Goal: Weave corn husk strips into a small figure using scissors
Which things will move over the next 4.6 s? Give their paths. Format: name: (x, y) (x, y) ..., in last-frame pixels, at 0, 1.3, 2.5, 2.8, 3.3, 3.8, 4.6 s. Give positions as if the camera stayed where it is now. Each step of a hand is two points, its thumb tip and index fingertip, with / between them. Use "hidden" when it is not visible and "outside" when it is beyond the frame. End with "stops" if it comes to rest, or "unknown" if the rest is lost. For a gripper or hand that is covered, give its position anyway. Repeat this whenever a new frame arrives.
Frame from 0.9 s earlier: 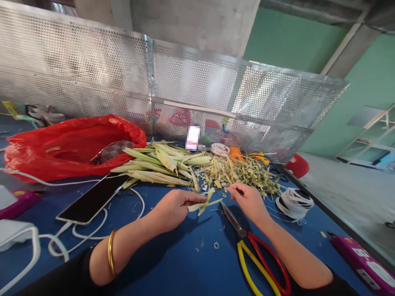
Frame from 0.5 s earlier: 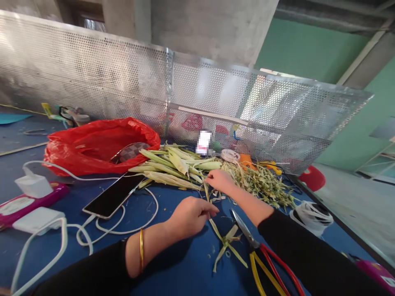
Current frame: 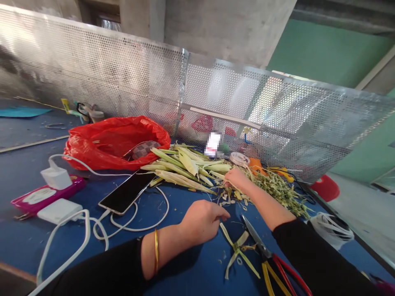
pale corn husk strip: (226, 184) (234, 197) (235, 203) (241, 195) (243, 193) (242, 198) (239, 194)
left hand: (214, 221)/(231, 220) (221, 196)/(216, 198) (230, 214)/(222, 216) (239, 203)/(233, 203) (244, 204)/(239, 201) (241, 202)/(238, 198) (238, 197)/(237, 198)
right hand: (225, 179)/(223, 183) (256, 194)/(259, 205) (252, 189)/(252, 192) (259, 182)/(255, 185) (239, 200)/(238, 199) (243, 197)/(242, 201) (240, 199)/(236, 198)

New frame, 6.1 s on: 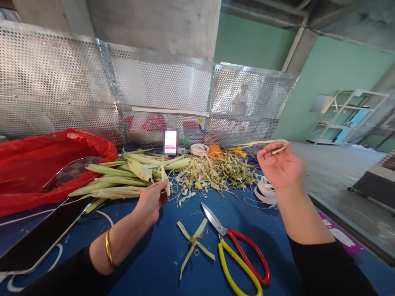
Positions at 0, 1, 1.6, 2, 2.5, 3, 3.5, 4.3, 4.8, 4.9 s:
pale corn husk strip: (272, 145) (219, 183) (216, 185) (207, 177) (202, 173) (193, 166) (198, 167) (200, 174) (208, 170) (214, 175)
red and yellow scissors: (228, 242) (228, 242) (228, 242) (228, 242) (234, 239) (228, 184) (230, 194) (225, 197) (230, 191) (229, 192)
torn corn husk piece: (165, 178) (192, 161) stops
left hand: (170, 180)/(166, 184) (220, 186)/(219, 190) (217, 188)/(212, 193) (206, 179)/(203, 182) (203, 175)/(203, 178) (196, 166)/(194, 169) (200, 168)/(198, 171) (205, 177)/(204, 181) (212, 172)/(209, 172) (218, 177)/(216, 177)
right hand: (285, 141)/(287, 145) (217, 188)/(222, 194) (218, 184)/(220, 184) (242, 253)/(233, 223) (259, 265)/(236, 224) (222, 189)/(224, 178) (220, 203)/(221, 190) (216, 204)/(215, 201) (225, 189)/(220, 183) (230, 184)/(221, 184)

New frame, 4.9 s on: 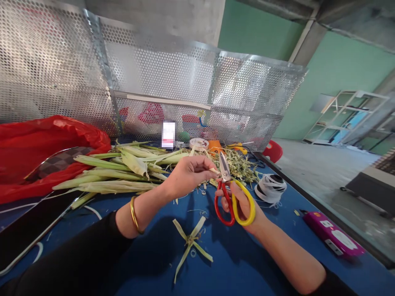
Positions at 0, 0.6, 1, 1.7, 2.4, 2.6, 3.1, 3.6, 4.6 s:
pale corn husk strip: (214, 172) (228, 190) (215, 201) (191, 169) (190, 182) (189, 180) (175, 186) (161, 200) (166, 204)
red and yellow scissors: (230, 190) (243, 185) (238, 188) (228, 192) (226, 194) (227, 191) (224, 196) (221, 197) (220, 196)
left hand: (219, 175)/(217, 174) (211, 208)/(220, 214) (226, 196)/(220, 198) (193, 169)/(191, 173) (199, 179)/(196, 182) (197, 175)/(195, 177) (181, 187)/(178, 200) (165, 195)/(166, 208) (171, 199)/(170, 215)
right hand: (231, 182)/(220, 182) (230, 185)/(232, 175) (224, 187)/(228, 178) (220, 200)/(219, 187) (219, 200)/(220, 198) (222, 195)/(222, 188) (222, 194)/(224, 190) (221, 196)/(223, 191) (169, 228)/(162, 236)

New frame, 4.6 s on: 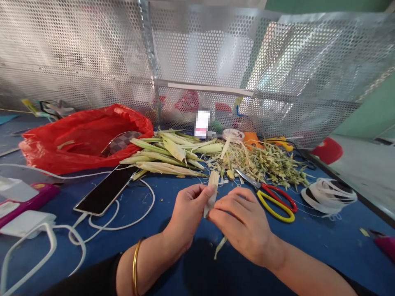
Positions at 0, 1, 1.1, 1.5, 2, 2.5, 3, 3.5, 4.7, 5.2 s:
knotted corn husk figure: (220, 245) (238, 190) (238, 192) (238, 196) (238, 196) (238, 196) (238, 196) hidden hidden hidden
pale corn husk strip: (212, 189) (205, 180) (205, 181) (208, 187) (212, 187) (216, 188) (220, 191) (219, 190) (222, 186) (217, 197)
left hand: (216, 185)/(214, 199) (217, 188)/(212, 198) (218, 189)/(214, 198) (219, 191)/(215, 202) (223, 194)/(218, 204) (226, 199)/(220, 202) (226, 198)/(224, 203) (226, 201)/(219, 201) (224, 202)/(222, 206) (225, 201)/(223, 205)
right hand: (216, 212)/(210, 217) (238, 186)/(237, 189) (240, 188)/(239, 189) (254, 190)/(250, 184) (225, 208)/(220, 212) (228, 203)/(226, 207) (227, 201)/(229, 205) (228, 199)/(228, 198) (226, 203)/(224, 207) (227, 200)/(228, 207)

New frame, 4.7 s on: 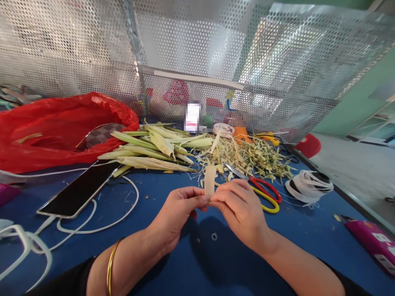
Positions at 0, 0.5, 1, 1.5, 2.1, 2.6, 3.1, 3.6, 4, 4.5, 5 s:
pale corn husk strip: (210, 181) (205, 192) (216, 195) (210, 185) (202, 186) (206, 187) (209, 188) (206, 180) (207, 180) (211, 184) (205, 185)
right hand: (213, 198)/(212, 202) (215, 195)/(216, 202) (216, 195)/(217, 195) (215, 195)/(219, 194) (215, 197)/(210, 200) (217, 195)/(213, 201) (216, 195)/(217, 192) (217, 197)/(210, 201) (216, 196)/(214, 199) (214, 196)/(216, 199) (215, 197)/(211, 199)

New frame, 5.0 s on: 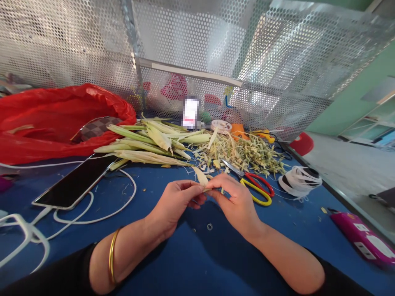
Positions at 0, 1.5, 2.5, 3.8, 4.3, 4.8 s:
pale corn husk strip: (201, 178) (202, 177) (205, 179) (205, 182) (204, 183) (207, 186)
right hand: (210, 189)/(207, 191) (212, 189)/(208, 192) (211, 188)/(215, 183) (212, 188)/(214, 184) (212, 189)/(209, 194) (212, 188)/(214, 187)

